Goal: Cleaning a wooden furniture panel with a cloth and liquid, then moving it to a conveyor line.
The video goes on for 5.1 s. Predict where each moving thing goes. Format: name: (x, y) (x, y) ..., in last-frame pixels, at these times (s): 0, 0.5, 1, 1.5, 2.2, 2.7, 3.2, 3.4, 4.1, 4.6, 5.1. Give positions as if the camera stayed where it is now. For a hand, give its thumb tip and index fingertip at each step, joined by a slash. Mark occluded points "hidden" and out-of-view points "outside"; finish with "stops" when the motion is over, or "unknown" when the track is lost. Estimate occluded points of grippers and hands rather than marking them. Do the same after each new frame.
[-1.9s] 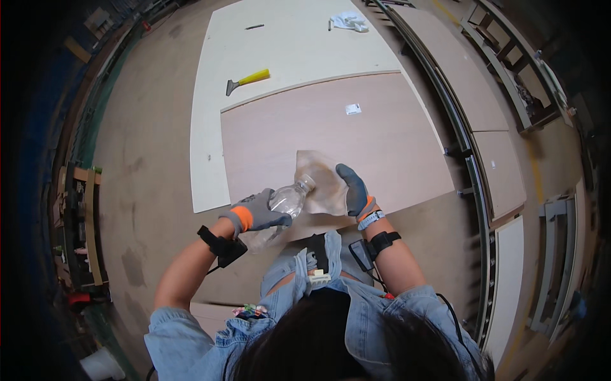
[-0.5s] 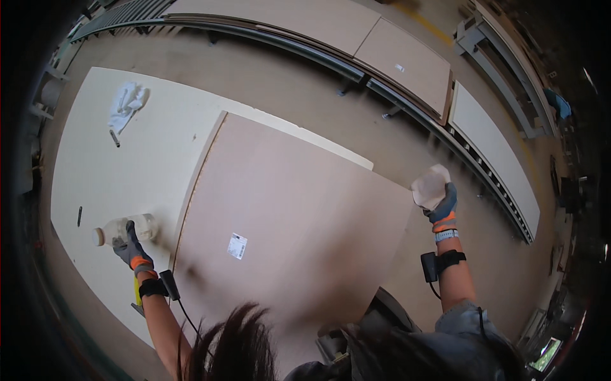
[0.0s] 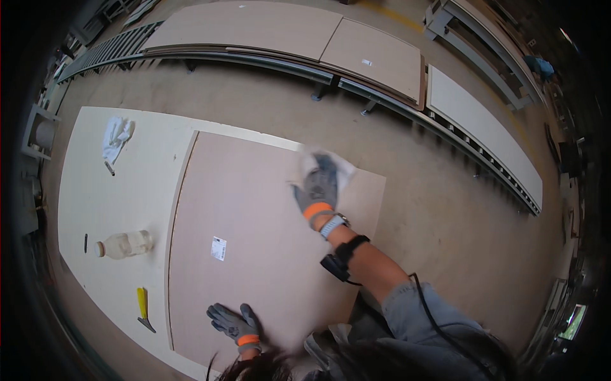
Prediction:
beige cleaning cloth: (327, 171) (363, 191) (236, 137) (225, 136) (293, 155) (305, 156) (226, 143) (277, 152) (402, 197) (354, 179) (302, 155)
left hand: (243, 307)/(213, 306) (243, 304)/(215, 303) (255, 310)/(225, 307) (252, 314)/(224, 309) (251, 317)/(222, 313) (247, 331)/(228, 327) (250, 320)/(222, 317) (250, 317)/(223, 313) (238, 309)/(213, 305) (237, 306)/(214, 304) (249, 310)/(224, 308)
right hand: (295, 182)/(313, 157) (338, 199)/(359, 181) (218, 155)/(227, 128) (213, 157)/(220, 134) (296, 180)/(283, 152) (303, 182)/(294, 154) (230, 165)/(220, 140) (281, 178)/(271, 150) (404, 190)/(399, 188) (338, 189)/(353, 166) (287, 169)/(304, 143)

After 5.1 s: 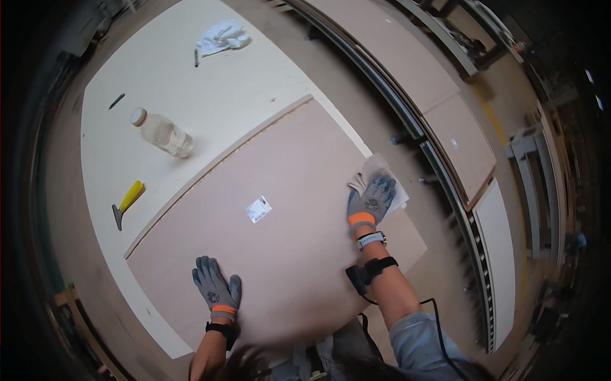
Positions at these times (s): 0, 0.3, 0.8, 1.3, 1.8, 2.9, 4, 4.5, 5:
beige cleaning cloth: (378, 185) (352, 113) (211, 186) (201, 182) (231, 157) (197, 177) (143, 263) (154, 298) (169, 308)
left hand: (233, 278)/(210, 261) (236, 285)/(213, 268) (239, 285)/(217, 267) (244, 280)/(221, 265) (147, 221)/(127, 214) (205, 320)/(182, 321) (202, 320)/(182, 321) (239, 371)/(238, 368) (249, 367)/(253, 356)
right hand: (358, 186)/(385, 176) (340, 117)/(352, 116) (211, 207)/(207, 176) (201, 201)/(196, 172) (220, 176)/(229, 149) (181, 192)/(184, 167) (157, 283)/(143, 265) (173, 314)/(155, 305) (195, 328)/(179, 315)

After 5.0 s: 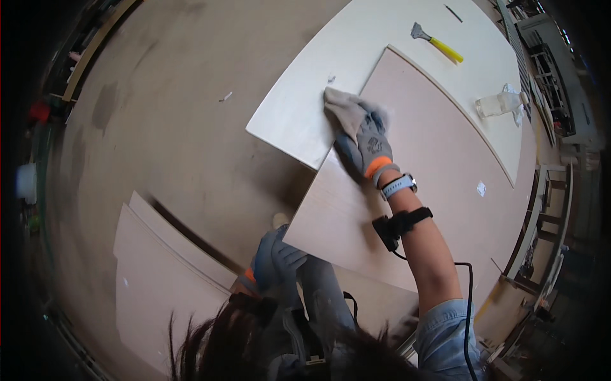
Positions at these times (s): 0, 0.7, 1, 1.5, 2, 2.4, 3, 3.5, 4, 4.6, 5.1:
beige cleaning cloth: (353, 112) (337, 160) (295, 228) (418, 281) (403, 275) (459, 309) (435, 284) (435, 295) (483, 240) (497, 217) (494, 208)
left hand: (279, 241)/(300, 238) (274, 283)/(286, 280) (258, 263)/(270, 260) (314, 228)/(287, 196) (282, 202)/(252, 169) (342, 217)/(336, 184) unknown
right hand: (337, 154)/(337, 126) (315, 186)/(325, 155) (279, 255)/(282, 224) (393, 274)/(412, 265) (389, 282)/(403, 268) (466, 311)/(466, 304) (425, 287)/(435, 277) (424, 297)/(440, 288) (476, 232)/(485, 230) (486, 215)/(497, 208) (482, 210)/(491, 201)

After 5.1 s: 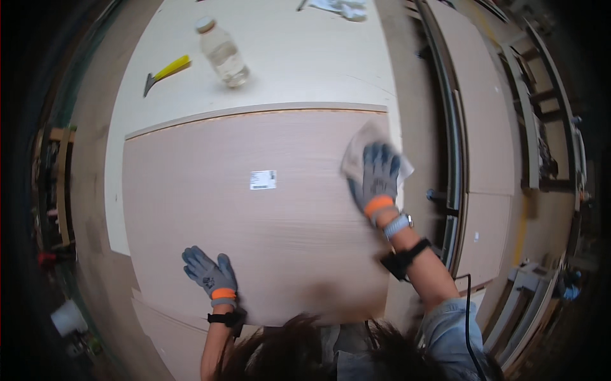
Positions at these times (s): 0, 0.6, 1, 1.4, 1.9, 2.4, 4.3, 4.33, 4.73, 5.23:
beige cleaning cloth: (374, 159) (381, 133) (190, 155) (189, 229) (162, 254) (182, 140) (257, 250) (282, 262) (195, 262) (386, 284)
left hand: (220, 257)/(192, 248) (228, 258)/(200, 250) (188, 270)/(186, 262) (159, 295)/(157, 289) (175, 264)/(180, 263) (191, 302)/(196, 299) (151, 287)/(163, 281) (153, 286)/(163, 281) (149, 276)/(159, 275) (219, 312)/(200, 288)
right hand: (346, 178)/(363, 152) (353, 129)/(371, 112) (182, 186)/(185, 156) (190, 243)/(182, 224) (163, 262)/(156, 254) (166, 164)/(172, 139) (241, 260)/(261, 245) (265, 263)/(288, 251) (180, 282)/(185, 259) (371, 274)/(388, 269)

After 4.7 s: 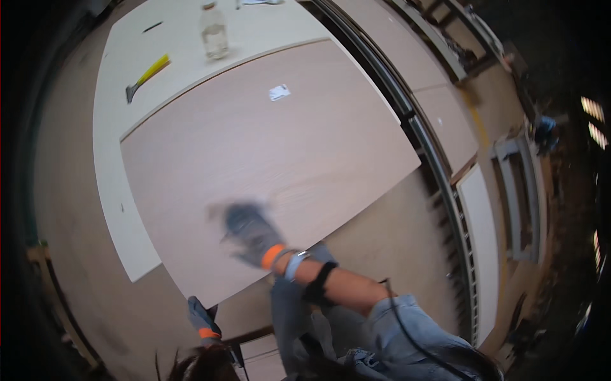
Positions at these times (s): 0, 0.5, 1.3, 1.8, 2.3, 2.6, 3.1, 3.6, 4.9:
beige cleaning cloth: (239, 217) (404, 149) (420, 166) (448, 75) (377, 131) (380, 140) (381, 129) (399, 43) (398, 48)
pinkish wooden panel: (267, 157) (267, 157) (260, 163) (282, 148) (231, 177) (229, 177) (229, 172) (235, 142) (211, 98)
left hand: (189, 297)/(198, 292) (289, 262)/(258, 239) (300, 244)/(295, 222) (302, 353)/(323, 302) (341, 206)/(292, 159) (338, 223)/(303, 171) (234, 300)/(215, 261) (170, 305)/(168, 267) (86, 293)/(76, 284)
right hand: (231, 255)/(227, 222) (388, 144)/(396, 138) (424, 155)/(412, 158) (471, 82)/(447, 79) (375, 139)/(362, 134) (370, 141)/(360, 137) (364, 137)/(357, 133) (397, 60)/(386, 52) (407, 18)/(390, 14)

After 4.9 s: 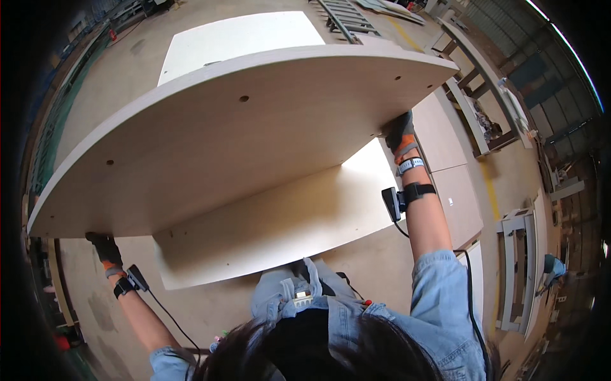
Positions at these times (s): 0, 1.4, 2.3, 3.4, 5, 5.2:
beige cleaning cloth: (393, 124) hidden (410, 194) (346, 167) (278, 220) (259, 217)
pinkish wooden panel: (243, 138) (260, 223) (272, 215) stops
left hand: (92, 238)/(86, 227) (131, 248)/(141, 256) (141, 230)/(143, 249) (148, 259)/(143, 265) (322, 337)/(325, 318) (312, 327)/(316, 300)
right hand: (404, 97)/(391, 93) (382, 176)/(385, 187) (418, 168)/(426, 179) (360, 154)/(344, 156) (283, 209)/(291, 213) (282, 206)/(267, 203)

